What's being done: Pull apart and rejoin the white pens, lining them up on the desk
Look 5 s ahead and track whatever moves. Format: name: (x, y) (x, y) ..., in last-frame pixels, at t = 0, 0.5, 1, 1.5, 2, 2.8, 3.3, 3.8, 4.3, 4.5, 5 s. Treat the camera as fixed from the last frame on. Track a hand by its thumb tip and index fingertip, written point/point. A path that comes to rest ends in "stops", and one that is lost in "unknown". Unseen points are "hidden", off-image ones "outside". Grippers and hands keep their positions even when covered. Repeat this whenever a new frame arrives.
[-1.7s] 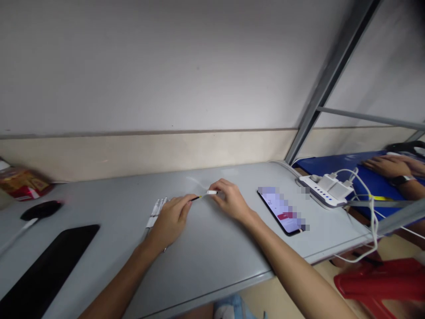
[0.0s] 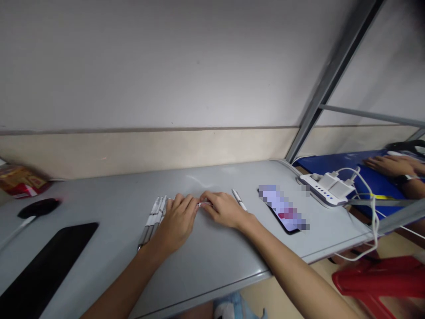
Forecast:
white and grey pen: (200, 204) (200, 203) (200, 204) (200, 203) (200, 202) (203, 197) (201, 198) (211, 190) (236, 185) (237, 185) (239, 182)
left hand: (198, 209)/(198, 210) (196, 206)/(200, 207) (198, 207)/(201, 208) (196, 204)/(196, 203) (196, 206)/(197, 202) (190, 201)/(195, 198) (188, 200)/(189, 199) (197, 206)/(194, 205) (178, 206)/(176, 204) (181, 206)/(178, 204) (185, 207)/(183, 204)
right hand: (204, 206)/(201, 203) (203, 205)/(200, 205) (203, 206)/(202, 203) (204, 204)/(202, 202) (204, 204)/(202, 202) (209, 199)/(208, 198) (208, 197)/(206, 200) (221, 180)/(222, 175) (235, 169)/(234, 163) (235, 169)/(235, 161) (236, 168)/(235, 165)

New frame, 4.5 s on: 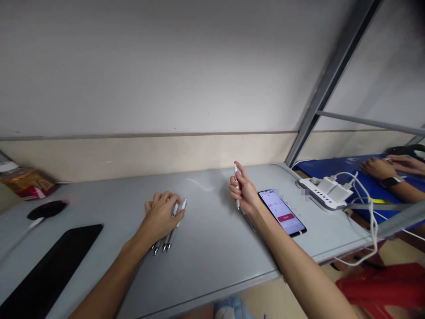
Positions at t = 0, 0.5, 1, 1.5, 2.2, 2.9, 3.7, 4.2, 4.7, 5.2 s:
white and grey pen: (237, 188) (239, 186) (238, 208) (243, 214) hidden hidden (237, 203) stops
white and grey pen: (176, 224) (178, 225) (180, 224) (183, 218) (200, 209) (200, 204) (199, 207) (199, 209) (204, 205) (196, 198)
left hand: (182, 209)/(180, 207) (187, 210)/(185, 207) (188, 211)/(185, 209) (188, 214)/(180, 219) (201, 210)/(199, 213) (188, 206)/(189, 214) (197, 210)/(197, 211) (196, 209)/(196, 217) (197, 209)/(202, 207) (193, 203)/(197, 200)
right hand: (236, 172)/(235, 165) (236, 172)/(236, 169) (227, 195)/(228, 192) (233, 201)/(231, 191) (206, 204)/(206, 205) (210, 198)/(215, 211) (207, 207)/(204, 208) (205, 210)/(201, 210) (215, 204)/(207, 204) (218, 188)/(212, 188)

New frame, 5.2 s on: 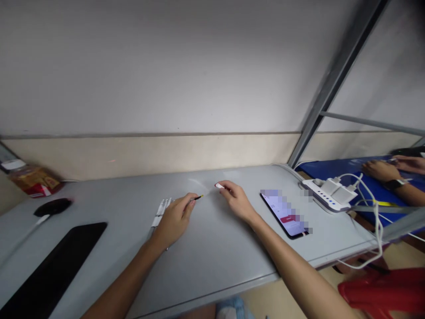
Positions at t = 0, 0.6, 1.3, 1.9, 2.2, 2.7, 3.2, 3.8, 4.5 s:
white and grey pen: (199, 198) (203, 205) (203, 203) (204, 202) (203, 202) (202, 208) (202, 205) (237, 191) (240, 192)
left hand: (196, 202)/(200, 200) (199, 207)/(201, 212) (197, 203)/(197, 204) (195, 202)/(194, 207) (193, 200)/(196, 206) (195, 207)/(197, 216) (194, 206)/(196, 210) (178, 206)/(177, 203) (185, 207)/(183, 205)
right hand: (221, 188)/(215, 188) (209, 206)/(202, 204) (209, 204)/(204, 203) (210, 204)/(206, 202) (209, 204)/(205, 203) (208, 209)/(204, 208) (210, 205)/(208, 208) (237, 174)/(236, 170) (238, 174)/(237, 172)

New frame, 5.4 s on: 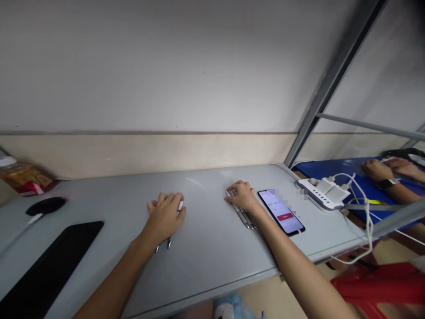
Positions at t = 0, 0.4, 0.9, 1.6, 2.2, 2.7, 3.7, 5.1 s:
white and grey pen: (175, 223) (175, 222) (191, 207) (201, 201) (201, 200) (201, 201) (204, 200) (200, 204)
left hand: (182, 207)/(183, 206) (184, 207)/(182, 207) (193, 207)/(196, 204) (193, 205)/(196, 207) (191, 202)/(190, 210) (195, 205)/(196, 205) (195, 205)/(202, 201) (197, 207)/(199, 210)
right hand: (227, 199)/(227, 193) (229, 198)/(228, 191) (215, 201)/(211, 186) (215, 193)/(217, 210) (211, 200)/(208, 198) (212, 202)/(210, 198) (218, 200)/(211, 199) (209, 204)/(205, 205)

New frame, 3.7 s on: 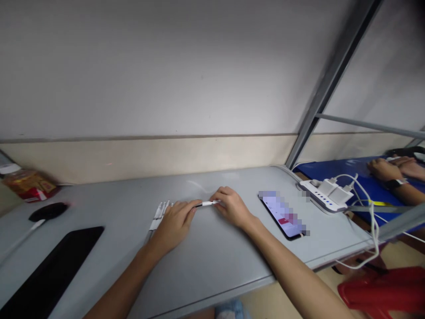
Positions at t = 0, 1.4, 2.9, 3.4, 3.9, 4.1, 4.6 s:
white and grey pen: (204, 204) (200, 208) (202, 207) (201, 205) (199, 208) (199, 205) (238, 193)
left hand: (195, 209)/(202, 205) (197, 211)/(199, 214) (196, 211)/(199, 212) (195, 210)/(197, 211) (187, 212)/(191, 218) (190, 211)/(195, 214) (173, 206)/(172, 205)
right hand: (218, 204)/(211, 203) (209, 208)/(205, 209) (215, 201)/(218, 211) (213, 208)/(212, 203) (211, 205)/(209, 209) (211, 199)/(213, 207) (240, 174)/(237, 172)

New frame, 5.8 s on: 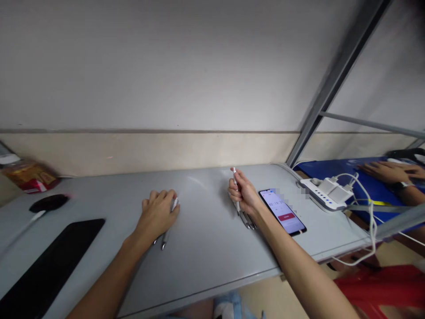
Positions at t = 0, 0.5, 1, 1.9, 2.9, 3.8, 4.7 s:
white and grey pen: (236, 190) (234, 208) (233, 209) (233, 209) hidden hidden hidden
white and grey pen: (169, 223) (169, 223) (169, 223) (178, 213) (200, 209) (199, 200) (201, 201)
left hand: (178, 204)/(176, 202) (178, 204)/(176, 204) (178, 204)/(176, 204) (183, 207)/(184, 206) (204, 210)/(205, 209) (188, 205)/(191, 211) (196, 206)/(196, 206)
right hand: (235, 173)/(232, 174) (224, 192)/(225, 190) (230, 189)/(229, 185) (230, 195)/(228, 190) (206, 204)/(210, 209) (212, 196)/(216, 204) (214, 198)/(213, 200)

